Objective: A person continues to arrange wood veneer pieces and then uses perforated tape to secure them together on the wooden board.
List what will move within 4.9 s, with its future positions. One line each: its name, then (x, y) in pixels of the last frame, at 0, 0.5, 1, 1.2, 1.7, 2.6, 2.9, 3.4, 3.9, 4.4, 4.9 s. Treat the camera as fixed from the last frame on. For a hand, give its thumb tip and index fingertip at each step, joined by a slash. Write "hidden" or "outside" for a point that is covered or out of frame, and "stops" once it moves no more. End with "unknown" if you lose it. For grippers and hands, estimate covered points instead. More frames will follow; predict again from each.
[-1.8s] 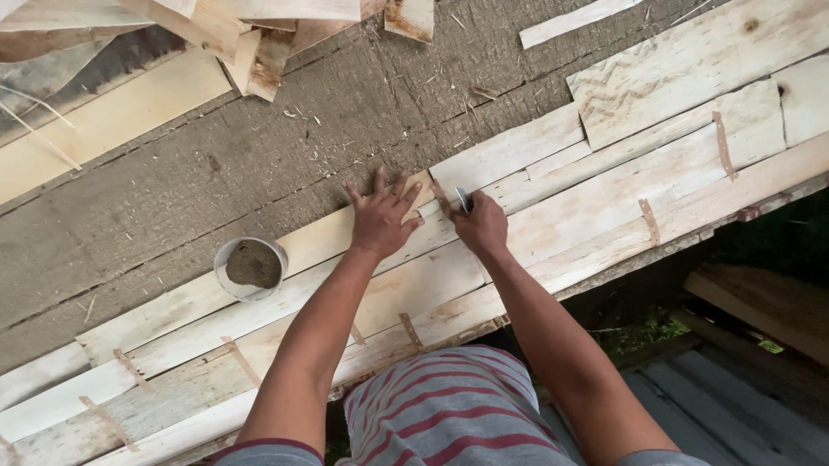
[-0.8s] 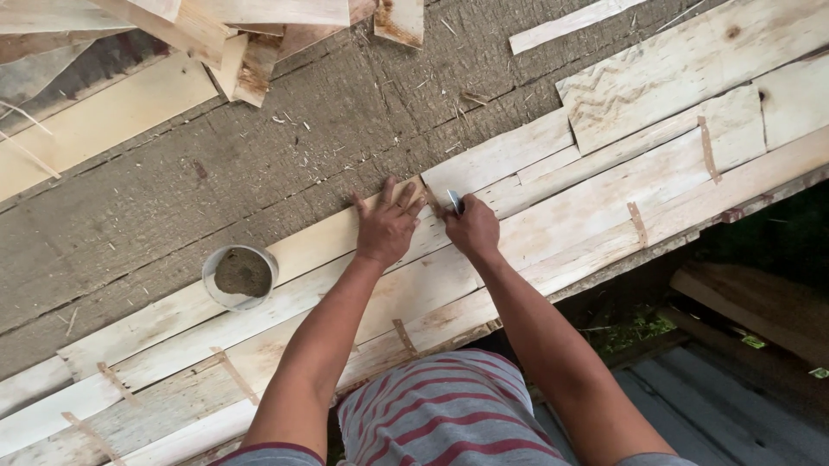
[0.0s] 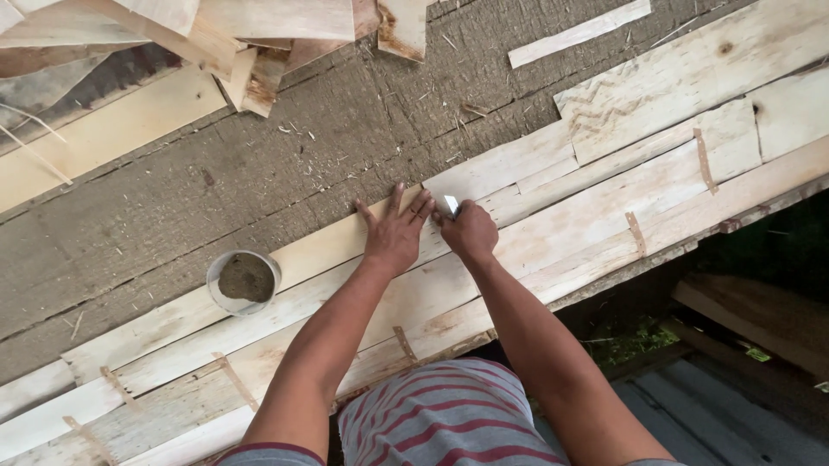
right hand: (439, 217)/(457, 219) (442, 218)/(459, 216) (446, 211)/(465, 205) (437, 214)/(463, 208) (437, 204)/(465, 204) (443, 221)/(465, 209) (443, 223)/(465, 208) stops

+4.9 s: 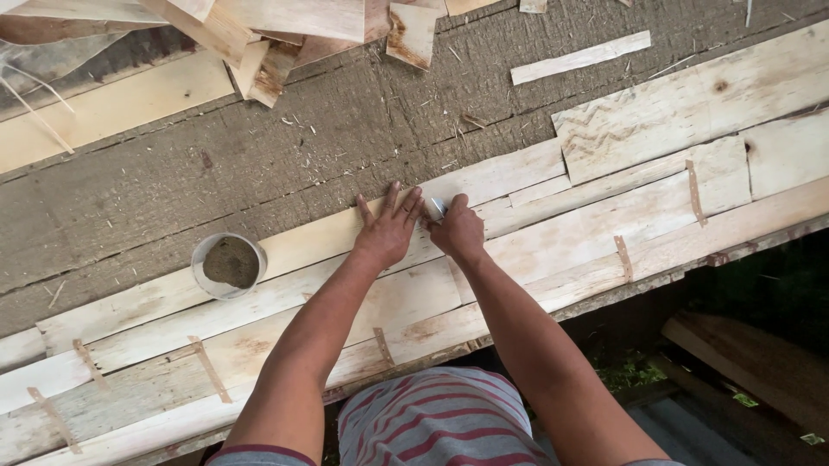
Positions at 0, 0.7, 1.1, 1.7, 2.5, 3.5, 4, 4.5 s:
red utility knife: (439, 208) (438, 208) (449, 213) (457, 214) (445, 208) (463, 285) (467, 283) (358, 321)
left hand: (398, 228)/(420, 201) (396, 234)/(422, 201) (396, 235)/(422, 202) (397, 234)/(423, 202) (406, 230)/(422, 202) (430, 321)/(426, 287) (425, 319)/(425, 286) (407, 382)/(410, 353)
right hand: (424, 224)/(450, 211) (425, 223)/(451, 212) (433, 228)/(455, 216) (434, 214)/(458, 214) (432, 219)/(455, 215) (449, 296)/(462, 293) (451, 297)/(462, 292) (366, 330)/(368, 321)

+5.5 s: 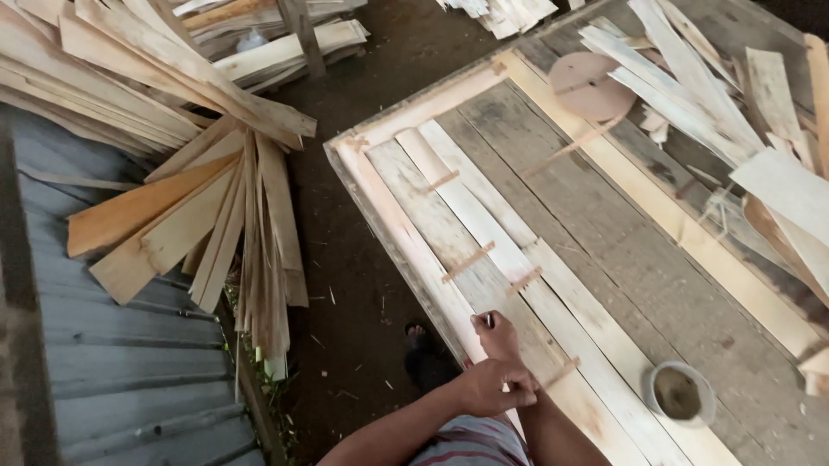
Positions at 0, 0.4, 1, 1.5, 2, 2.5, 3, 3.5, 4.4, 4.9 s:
red utility knife: (490, 322) (496, 260) (491, 219) (503, 188) (523, 167) (537, 171) (531, 192) (532, 210) (523, 228) (517, 230)
long strip of perforated brown tape: (567, 149) (567, 149) (567, 149) (569, 136) (571, 129) (577, 140) (581, 134) (570, 141) (528, 200) (513, 201)
left hand: (533, 400)/(532, 396) (475, 278)/(481, 284) (482, 174)/(481, 183) (512, 132)/(511, 139) (520, 134)/(518, 137) (523, 146)/(519, 149) (516, 152)/(511, 155) (530, 151)/(523, 154) (527, 197)/(521, 207) (538, 173)/(532, 180)
right hand: (472, 318)/(478, 328) (492, 221)/(492, 234) (496, 184)/(498, 193) (517, 155)/(534, 167) (528, 147)/(537, 159) (532, 165)/(538, 176) (535, 162)/(547, 174) (544, 178)/(543, 186) (542, 189)/(537, 197) (507, 202)/(508, 207)

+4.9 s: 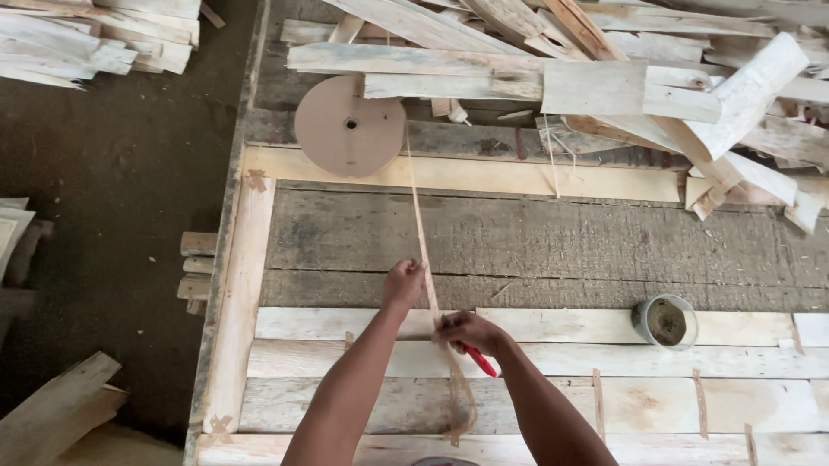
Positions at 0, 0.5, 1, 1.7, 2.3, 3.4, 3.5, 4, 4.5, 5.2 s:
red utility knife: (477, 357) (461, 305) (434, 212) (428, 185) (435, 213) (508, 354) (521, 371) (551, 419) outside (630, 424)
long strip of perforated brown tape: (438, 324) (436, 317) (445, 280) (432, 253) (434, 235) (507, 364) (518, 382) (519, 420) (527, 460) (629, 403)
left hand: (421, 266)/(416, 264) (429, 291)/(433, 299) (426, 265)/(428, 266) (412, 176)/(423, 177) (411, 170)/(419, 172) (498, 315)/(494, 306) (516, 334)/(504, 320) (526, 361)/(522, 358) (546, 376)/(539, 373) (610, 364)/(596, 361)
right hand: (438, 336)/(444, 339) (434, 256)/(441, 257) (420, 215)/(434, 208) (419, 191)/(425, 191) (423, 175)/(423, 183) (503, 304)/(503, 308) (516, 318)/(516, 322) (540, 372)/(548, 351) (527, 424)/(546, 395) (619, 420)/(622, 408)

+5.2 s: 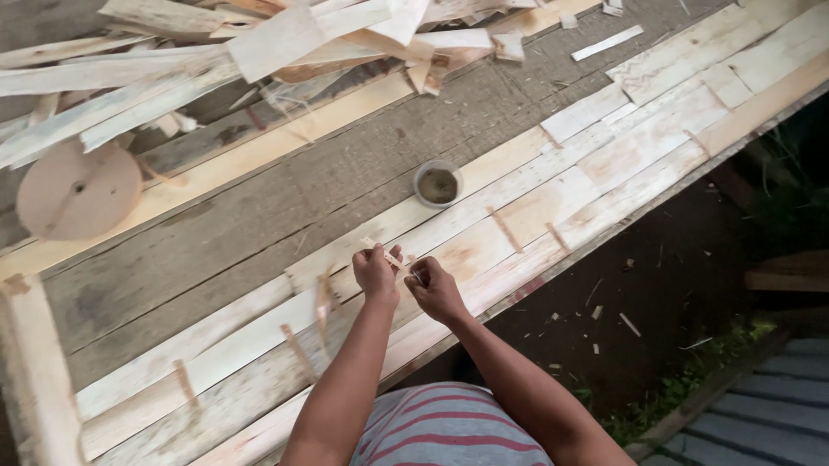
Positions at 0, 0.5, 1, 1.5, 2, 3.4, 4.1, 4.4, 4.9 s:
red utility knife: (420, 280) (534, 282) (563, 269) (585, 243) (604, 215) (594, 202) (593, 212) stops
plastic cup with a brown sponge: (438, 185) (438, 185) (437, 188) (456, 179) (533, 154) (547, 154) stops
long strip of perforated brown tape: (395, 263) (502, 256) (536, 241) (561, 217) (580, 191) (559, 181) (556, 176) stops
left hand: (379, 244)/(374, 249) (444, 214)/(443, 223) (438, 207)/(440, 217) (466, 199)/(464, 201) (539, 172)/(537, 177) (546, 195)/(555, 167) (544, 194)/(558, 162) (543, 194)/(556, 166) (542, 189)/(555, 168)
right hand: (406, 282)/(411, 271) (510, 235)/(505, 235) (535, 229)/(533, 225) (558, 203)/(555, 203) (580, 177)/(579, 179) (554, 165)/(563, 177) (555, 176)/(558, 189) stops

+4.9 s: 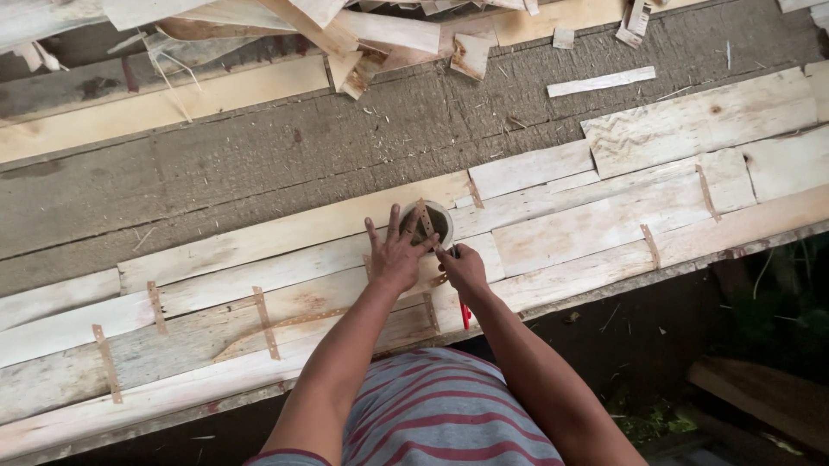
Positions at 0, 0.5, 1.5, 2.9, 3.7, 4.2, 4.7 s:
red utility knife: (465, 307) (478, 327) (484, 331) (465, 287) (485, 318) (505, 353) (519, 353)
long strip of perforated brown tape: (435, 246) (449, 269) (468, 272) (435, 237) (457, 260) (501, 289) (508, 286)
left hand: (410, 261)/(437, 238) (413, 256)/(437, 236) (419, 247)/(419, 217) (438, 261)/(438, 226) (449, 262)/(436, 218) (479, 274)/(492, 240) (507, 287)/(502, 251)
right hand: (435, 251)/(441, 264) (448, 272)/(453, 284) (469, 277)/(470, 281) (435, 227)/(455, 234) (461, 268)/(466, 278) (504, 296)/(504, 306) (511, 297)/(513, 308)

